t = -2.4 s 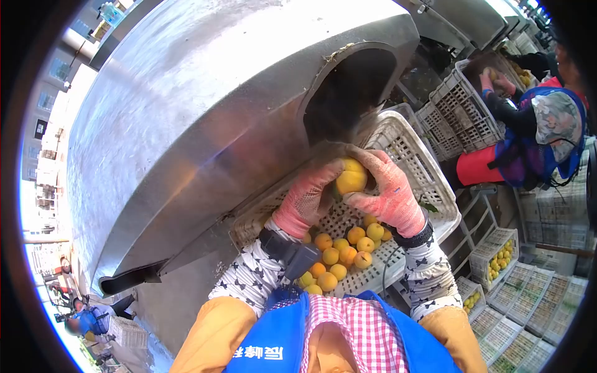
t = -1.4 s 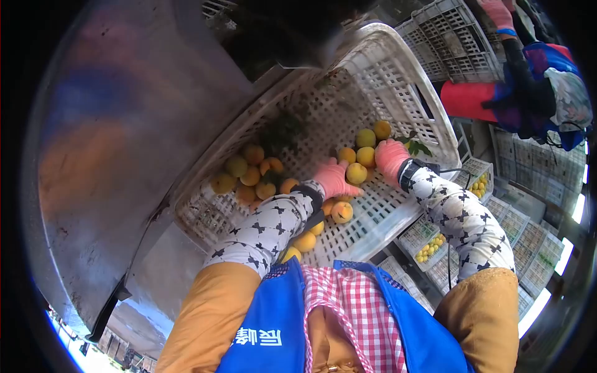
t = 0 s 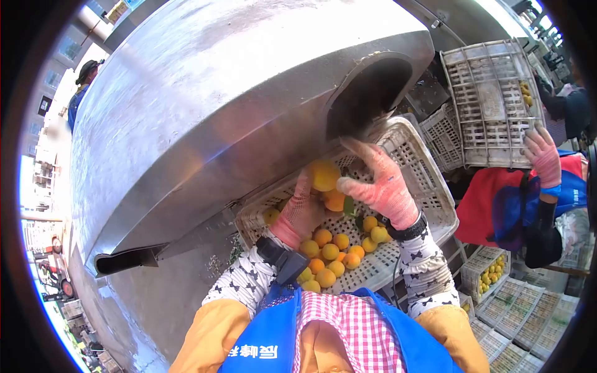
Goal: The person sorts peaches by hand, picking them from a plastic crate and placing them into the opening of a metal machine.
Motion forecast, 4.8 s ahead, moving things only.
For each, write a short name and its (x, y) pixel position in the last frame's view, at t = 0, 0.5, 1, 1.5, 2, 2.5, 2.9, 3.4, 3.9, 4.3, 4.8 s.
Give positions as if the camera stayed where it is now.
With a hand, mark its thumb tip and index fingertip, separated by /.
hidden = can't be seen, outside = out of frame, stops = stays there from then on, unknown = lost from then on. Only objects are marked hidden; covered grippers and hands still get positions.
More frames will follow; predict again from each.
white plastic crate with green stripe: (490, 103) (490, 103) (490, 103) (490, 103) (490, 103) (159, 53) (100, 196) (128, 370) (197, 348) (213, 272) (213, 272)
yellow peach: (324, 174) (358, 185) (374, 161) hidden hidden hidden hidden hidden hidden hidden hidden
orange peach with leaf: (334, 199) (340, 195) (346, 190) (321, 197) (349, 189) hidden hidden hidden hidden hidden hidden
orange peach: hidden hidden hidden hidden hidden (336, 193) (336, 193) (341, 181) hidden hidden hidden
yellow-orange peach: hidden hidden hidden hidden hidden hidden hidden hidden hidden (311, 217) (369, 174)
left hand: (296, 167)/(333, 165) (346, 188)/(359, 173) (332, 184)/(346, 169) (306, 197)/(316, 181) (321, 173)/(348, 165) unknown
right hand: (342, 182)/(352, 132) (360, 199)/(367, 164) (372, 179)/(378, 144) (340, 121)/(353, 98) (348, 213)/(351, 158) (335, 119)/(355, 101) (350, 194)/(355, 184) (336, 187)/(347, 175) (345, 116)/(353, 100) (307, 225)/(318, 213) (369, 187)/(370, 154)

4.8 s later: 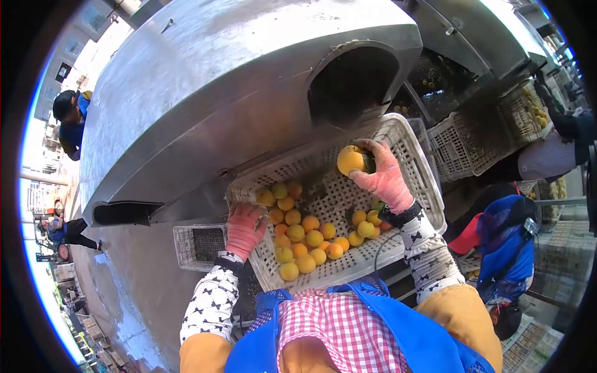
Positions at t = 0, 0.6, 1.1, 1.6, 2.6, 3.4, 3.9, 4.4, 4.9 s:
yellow peach: hidden hidden (369, 187) (372, 175) (384, 161) (342, 113) (335, 82) hidden hidden
yellow peach: hidden hidden hidden hidden (337, 190) (281, 150) (273, 158) (286, 152) (305, 155)
yellow-orange peach: hidden hidden hidden hidden hidden (308, 166) (304, 170) (347, 152) hidden
left hand: (263, 219)/(261, 210) (278, 223)/(274, 208) (302, 205)/(292, 198) (321, 203)/(305, 194) (339, 200)/(332, 190) (259, 154)/(297, 139) (253, 162)/(295, 145) (273, 165)/(300, 143) (295, 165)/(308, 141)
right hand: (349, 173)/(355, 142) (363, 142)/(373, 128) (356, 190)/(366, 193) (366, 178)/(374, 166) (389, 156)/(383, 144) (338, 123)/(349, 96) (329, 110)/(348, 83) (349, 167)/(353, 131) (330, 109)/(342, 82)

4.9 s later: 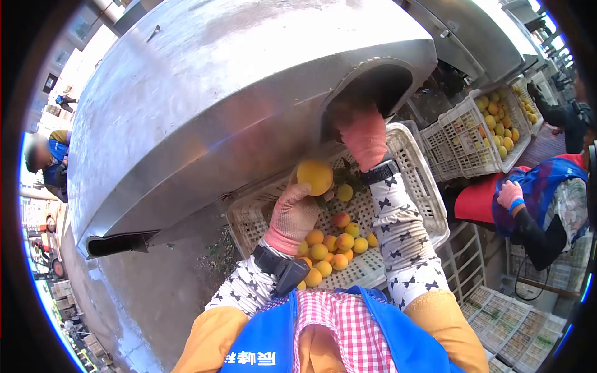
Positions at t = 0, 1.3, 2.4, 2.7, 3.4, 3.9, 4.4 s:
yellow peach: hidden (370, 186) (352, 130) hidden hidden hidden hidden
yellow-green peach: (345, 192) (345, 192) (330, 206) (321, 186) (357, 156) hidden hidden
yellow peach: hidden hidden (321, 223) (313, 214) (338, 196) (326, 183) hidden
left hand: (306, 188)/(316, 161) (319, 198)/(323, 189) (329, 214)/(326, 202) (314, 195)/(324, 191) (339, 158)/(355, 158) (317, 171)/(326, 159) (323, 198)/(319, 189)
right hand: (335, 123)/(347, 94) (369, 194)/(373, 179) (339, 140)/(356, 113) (342, 124)/(354, 93) (348, 180)/(365, 135) (337, 137)/(359, 105) (336, 124)/(354, 108)

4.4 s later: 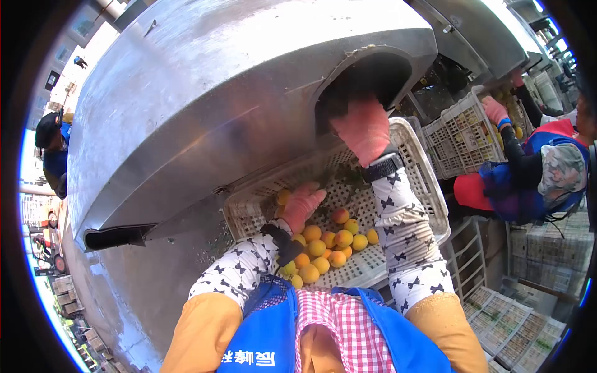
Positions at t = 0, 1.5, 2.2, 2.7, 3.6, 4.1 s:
yellow peach: hidden hidden (350, 206) (347, 169) hidden hidden
yellow-green peach: hidden hidden (326, 231) (313, 173) (294, 195) (307, 183)
yellow-orange peach: hidden hidden (308, 232) (312, 209) (305, 237) (307, 218)
orange peach: hidden hidden hidden (334, 188) (354, 174) hidden
left hand: (321, 193)/(318, 184) (318, 226)/(309, 208) (331, 225)/(325, 230) (287, 166)/(328, 174) (261, 197)/(313, 189) (292, 183)/(311, 183)
right hand: (334, 116)/(352, 100) (332, 101)/(348, 87) (347, 213)/(354, 203) (345, 184)/(359, 144) (348, 197)/(358, 145) (329, 108)/(342, 94)

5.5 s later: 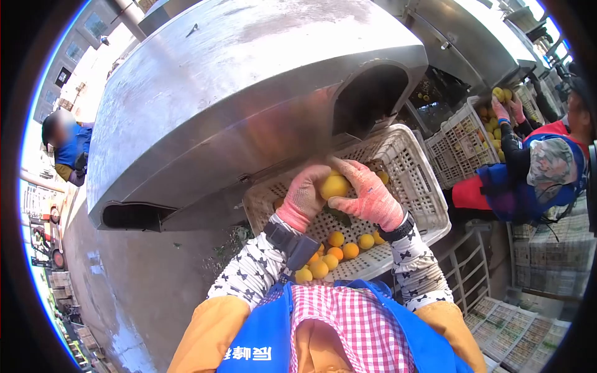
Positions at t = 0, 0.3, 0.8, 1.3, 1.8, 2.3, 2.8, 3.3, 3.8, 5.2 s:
yellow-green peach: (334, 186) (360, 127) hidden hidden hidden hidden hidden hidden hidden hidden
red-blushed yellow peach: hidden hidden (373, 175) (362, 178) (364, 155) hidden hidden hidden hidden hidden
yellow-orange peach: hidden hidden hidden (318, 205) (348, 188) (327, 179) (348, 160) (355, 148) hidden hidden
yellow peach: hidden hidden hidden (379, 163) (379, 163) (379, 163) (379, 163) (379, 163) (379, 163) (359, 125)
left hand: (324, 179)/(333, 166) (315, 178)/(323, 177) (310, 224)/(307, 213) (326, 190)/(325, 188) (357, 173)/(359, 152) (332, 181)/(331, 173) (337, 156)/(347, 146) (347, 149)/(352, 137) (296, 218)/(294, 201) (335, 169)/(343, 160)
right hand: (334, 198)/(336, 154) (348, 139)/(370, 113) (369, 172)/(376, 170) (360, 189)/(364, 165) (354, 165)/(377, 136) (346, 116)/(358, 102) (344, 177)/(356, 143) (351, 160)/(363, 129) (379, 116)/(390, 104) (356, 138)/(370, 105)

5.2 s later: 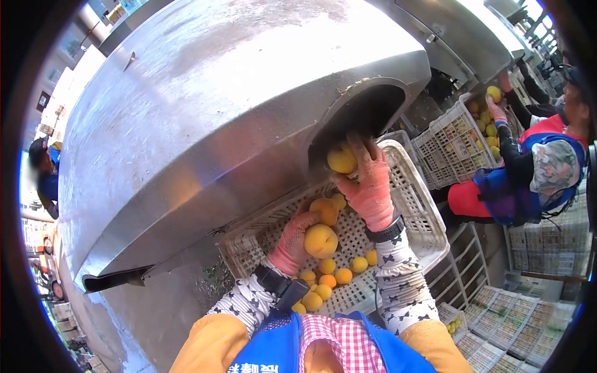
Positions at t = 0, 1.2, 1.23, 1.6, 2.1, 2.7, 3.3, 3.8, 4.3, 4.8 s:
yellow-orange peach: (321, 241) (327, 224) (324, 222) (334, 205) (331, 121) hidden hidden hidden hidden hidden
yellow-green peach: (339, 200) (339, 200) (339, 200) (339, 200) (339, 200) (340, 197) (359, 175) hidden hidden hidden
deep orange peach: hidden hidden hidden hidden (311, 246) (318, 243) (330, 210) (324, 201) (335, 150) (333, 122)
left hand: (317, 213)/(326, 198) (329, 208)/(331, 185) (328, 210)/(327, 188) (317, 191)/(335, 185) (319, 231)/(310, 218) (325, 255)/(324, 244) (336, 203)/(341, 187) (310, 198)/(323, 185) (314, 226)/(300, 215) (301, 228)/(283, 219)
right hand: (340, 174)/(355, 133) (323, 149)/(337, 120) (321, 149)/(335, 120) (329, 224)/(345, 187) (337, 138)/(359, 112) (345, 193)/(336, 198) (350, 196)/(364, 154) (337, 214)/(339, 164) (322, 160)/(352, 131) (344, 145)/(366, 127)

